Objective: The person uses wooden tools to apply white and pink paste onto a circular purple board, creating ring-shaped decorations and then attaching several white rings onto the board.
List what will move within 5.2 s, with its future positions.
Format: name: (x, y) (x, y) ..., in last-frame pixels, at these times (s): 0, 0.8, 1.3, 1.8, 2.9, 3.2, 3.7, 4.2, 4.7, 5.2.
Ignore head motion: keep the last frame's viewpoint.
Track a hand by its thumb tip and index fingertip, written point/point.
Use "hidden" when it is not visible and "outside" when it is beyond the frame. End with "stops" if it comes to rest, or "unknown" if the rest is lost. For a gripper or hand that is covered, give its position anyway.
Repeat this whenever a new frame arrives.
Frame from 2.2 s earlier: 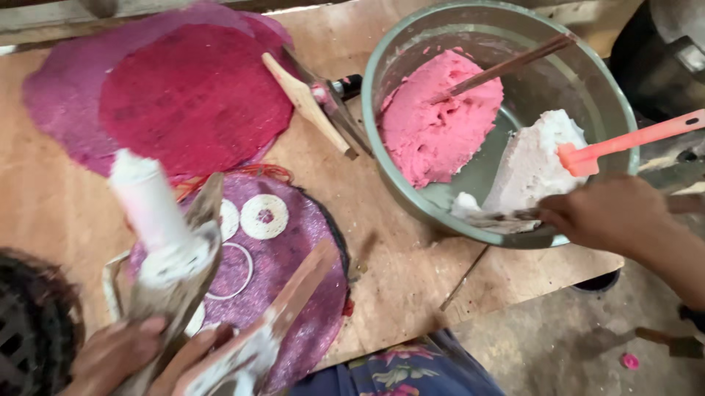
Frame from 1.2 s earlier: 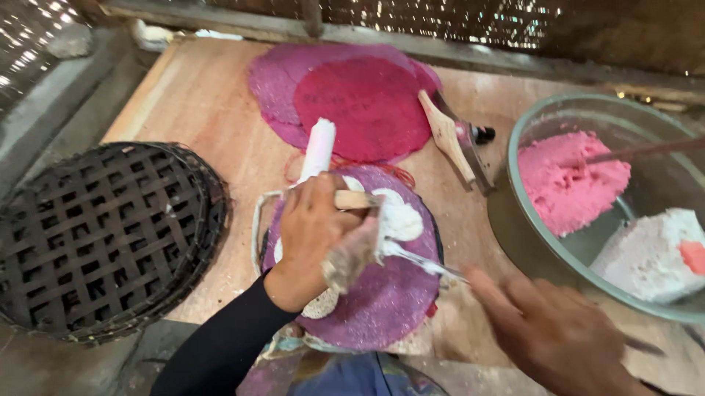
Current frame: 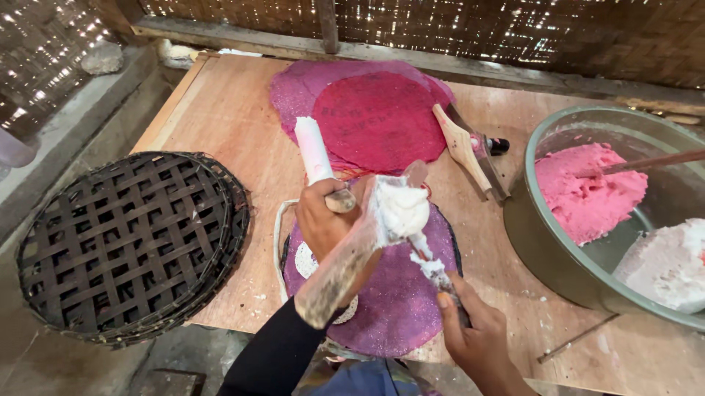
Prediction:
wooden plunger with white rod: (328, 185) (395, 283) (480, 259) (429, 286) (473, 194) (476, 196) (482, 213) (465, 231) (410, 235) (412, 252)
wooden press holder with brass barrel: (380, 220) (279, 224) (315, 248) (343, 293) (427, 221) (430, 222) (437, 228) (423, 248) (385, 266) (386, 278)
dough knife with wooden handle: (438, 277) (666, 303) hidden hidden hidden hidden hidden hidden hidden hidden
round tray with purple mesh: (374, 275) (374, 275) (374, 275) (374, 275) (374, 275) (374, 277) (390, 290) stops
left hand: (368, 184)/(338, 184) (339, 217)/(330, 191) (346, 244)/(322, 214) (366, 316)/(355, 285) (293, 229)/(286, 226) (304, 254)/(296, 252) (366, 298)/(364, 269) (375, 235)/(341, 194) (276, 213)/(338, 170) (277, 219)/(315, 212)
right hand: (444, 301)/(449, 278) (522, 274)/(513, 251) (498, 266)/(449, 254) (421, 341)/(458, 264) (500, 256)/(451, 253) (507, 260)/(451, 266) (508, 273)/(463, 264) (501, 293)/(466, 285) (487, 265)/(457, 292) (488, 265)/(486, 294)

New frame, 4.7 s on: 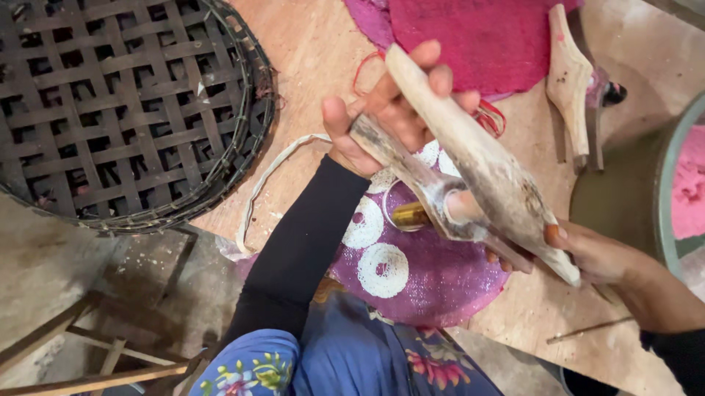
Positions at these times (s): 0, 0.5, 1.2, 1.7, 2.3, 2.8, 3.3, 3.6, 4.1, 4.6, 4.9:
wooden plunger with white rod: (490, 176) (471, 188) (440, 201) (466, 204) (424, 188) (465, 184) (437, 147) (355, 140) (349, 144) (395, 156) (381, 148)
wooden press holder with brass barrel: (441, 204) (427, 208) (407, 218) (433, 216) (398, 205) (428, 194) (396, 184) (346, 192) (339, 191) (370, 200) (359, 198)
thin white plastic ring: (408, 205) (408, 205) (408, 205) (408, 205) (408, 205) (408, 205) (408, 205) (410, 209) (453, 231) (395, 233) (395, 233)
round tray with purple mesh: (424, 225) (424, 225) (424, 225) (424, 225) (424, 225) (424, 225) (424, 225) (424, 225) (424, 225) (424, 225) (432, 211)
left hand: (322, 100)/(434, 53) (322, 110)/(378, 112) (321, 95)/(353, 132) (359, 101)/(375, 133) (317, 85)/(334, 118) (346, 81)/(397, 83) (447, 196)/(431, 142) (396, 190)/(369, 147) (388, 192)/(364, 153) (420, 203)/(401, 159) (408, 199)/(387, 159)
right hand: (563, 234)/(500, 242) (541, 219)/(518, 242) (505, 233)/(486, 254) (516, 231)/(524, 261) (470, 221)/(468, 227) (514, 227)/(508, 237) (451, 219)/(448, 187) (403, 240)/(424, 191) (440, 253)/(460, 202) (518, 224)/(539, 199) (521, 192)/(524, 181)

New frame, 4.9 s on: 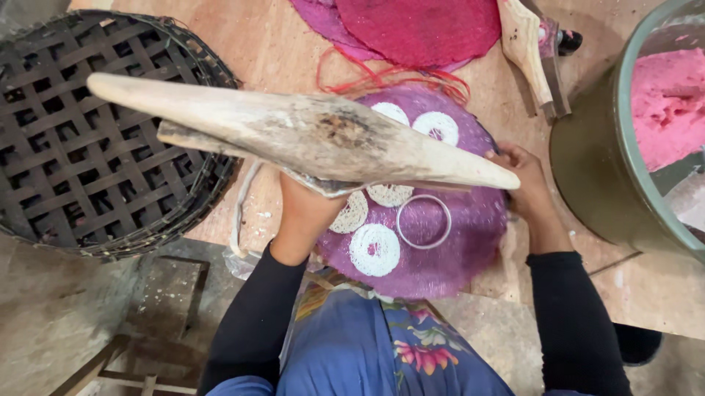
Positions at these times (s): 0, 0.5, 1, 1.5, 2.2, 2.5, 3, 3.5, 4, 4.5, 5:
wooden plunger with white rod: (331, 132) (301, 142) (358, 177) (394, 177) (385, 189) (394, 195) (385, 185) (377, 195) (411, 159) (296, 160) (259, 163)
wooden press holder with brass barrel: (319, 183) (293, 190) (344, 210) (363, 206) (358, 209) (371, 212) (348, 190) (360, 218) (380, 183) (269, 193) (239, 201)
thin white plastic ring: (424, 222) (424, 222) (424, 222) (424, 222) (424, 222) (424, 222) (424, 222) (424, 222) (424, 222) (351, 221) (303, 236)
round tray with purple mesh: (410, 192) (423, 198) (396, 188) stops
left hand: (365, 176)/(339, 142) (347, 180)/(319, 144) (390, 216)/(374, 169) (220, 114)/(310, 77) (240, 115)/(279, 154) (264, 125)/(293, 157) (261, 112)/(286, 147) (262, 128)/(284, 160) (409, 206)/(411, 175) (327, 189)/(302, 148) (299, 188)/(265, 152)
right hand: (490, 158)/(493, 148) (517, 235)/(505, 223) (532, 254)/(521, 243) (468, 252)/(441, 238) (438, 231)/(443, 234) (442, 228)/(464, 240) (422, 224)/(445, 219) (419, 234)/(452, 237) (468, 215)/(458, 237) (373, 246)/(359, 200) (326, 259)/(309, 194)

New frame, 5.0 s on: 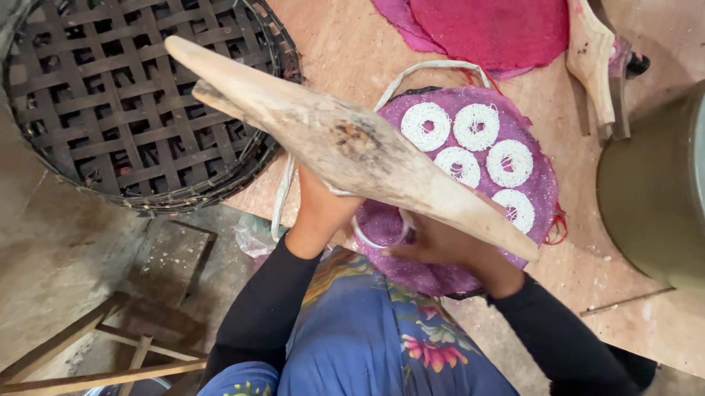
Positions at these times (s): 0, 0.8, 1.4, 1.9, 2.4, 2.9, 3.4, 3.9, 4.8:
wooden plunger with white rod: (347, 143) (395, 224) (616, 217) outside (461, 155) (445, 175) (465, 140) (487, 119) (475, 80)
wooden press holder with brass barrel: (319, 178) (350, 186) (478, 242) (435, 245) (329, 178) (325, 199) (463, 266) (505, 241) (489, 204)
thin white plastic ring: (380, 223) hidden hidden hidden (405, 209) stops
left hand: (382, 175)/(354, 133) (418, 227)/(422, 184) (429, 249)/(450, 225) (448, 279)/(468, 227) (422, 175)/(414, 134) (398, 195)/(390, 169) (424, 205)/(430, 200) (481, 122)/(490, 100) (485, 79)/(474, 47)
right hand: (389, 250)/(384, 182) (562, 182)/(541, 184) (551, 234)/(610, 201) outside (471, 229)/(466, 235) (571, 250)/(573, 219) outside outside outside

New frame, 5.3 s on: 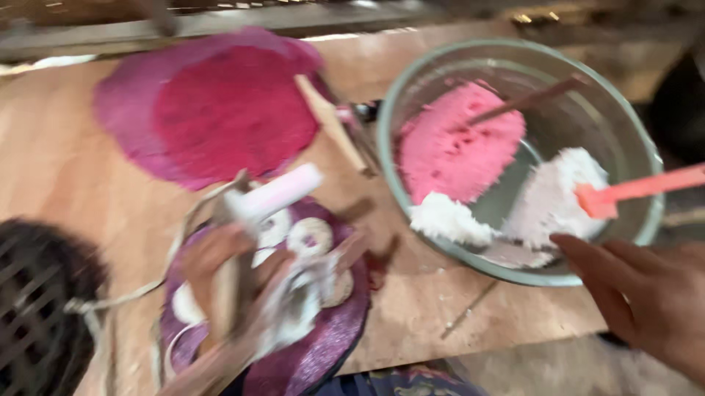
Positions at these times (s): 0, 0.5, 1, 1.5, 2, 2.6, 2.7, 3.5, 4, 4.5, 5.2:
wooden plunger with white rod: (245, 220) (199, 260) (107, 262) (114, 240) (200, 203) (302, 330) (322, 322) (303, 366) (149, 394) (119, 380) (272, 269)
wooden press holder with brass barrel: (292, 303) (249, 308) (180, 282) (190, 272) (133, 265) (164, 292) (145, 287) (265, 375) outside (169, 395) (207, 377)
dough knife with wooden handle: (529, 242) (349, 301) (314, 279) (333, 288) (497, 278) (531, 238) (531, 238) (531, 238) (531, 238) (531, 238) hidden
round tray with purple mesh: (264, 299) (264, 299) (264, 299) (264, 299) (264, 299) (264, 299) (264, 299) (264, 299) (264, 299) (319, 275) (301, 278)
left hand: (296, 247)/(251, 230) (254, 262)/(204, 247) (177, 260)/(174, 235) (224, 243)/(188, 228) (188, 251)/(140, 227) (220, 275)/(207, 246) (196, 282)/(188, 257) outside/(273, 391) (210, 379)/(176, 363) (185, 373)/(151, 362) outside/(23, 344)
right hand: (580, 267)/(557, 237) (380, 317)/(328, 281) (363, 315)/(352, 287) (346, 315)/(339, 289) (429, 291)/(430, 259) (355, 289)/(279, 344) (367, 283)/(282, 327) outside/(307, 318) (363, 221)/(363, 203) (382, 217)/(388, 216) (361, 306)/(338, 289)

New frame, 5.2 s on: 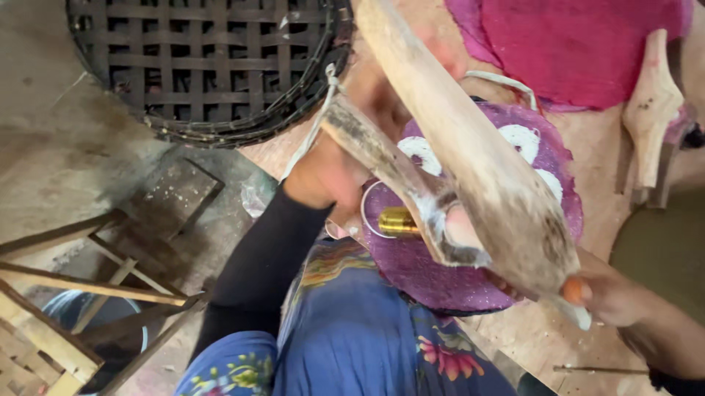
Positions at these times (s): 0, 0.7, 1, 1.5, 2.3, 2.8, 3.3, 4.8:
wooden plunger with white rod: (490, 176) (439, 175) (446, 179) (430, 188) (410, 182) (418, 182) (430, 153) (590, 220)
wooden press holder with brass barrel: (435, 220) (401, 198) (405, 196) (396, 205) (377, 196) (390, 197) (383, 171) (544, 230)
left hand: (329, 193)/(431, 63) (262, 88)/(324, 120) (265, 91)/(331, 120) (285, 85)/(325, 129) (279, 80)/(312, 128) (292, 87)/(326, 124) (435, 192)/(425, 143) (560, 278)/(582, 235)
right hand: (582, 289)/(517, 243) (520, 217)/(506, 215) (531, 212)/(509, 221) (504, 220)/(492, 236) (467, 222)/(479, 222) (483, 219)/(490, 233) (448, 235)/(438, 196) (604, 347)/(594, 303)

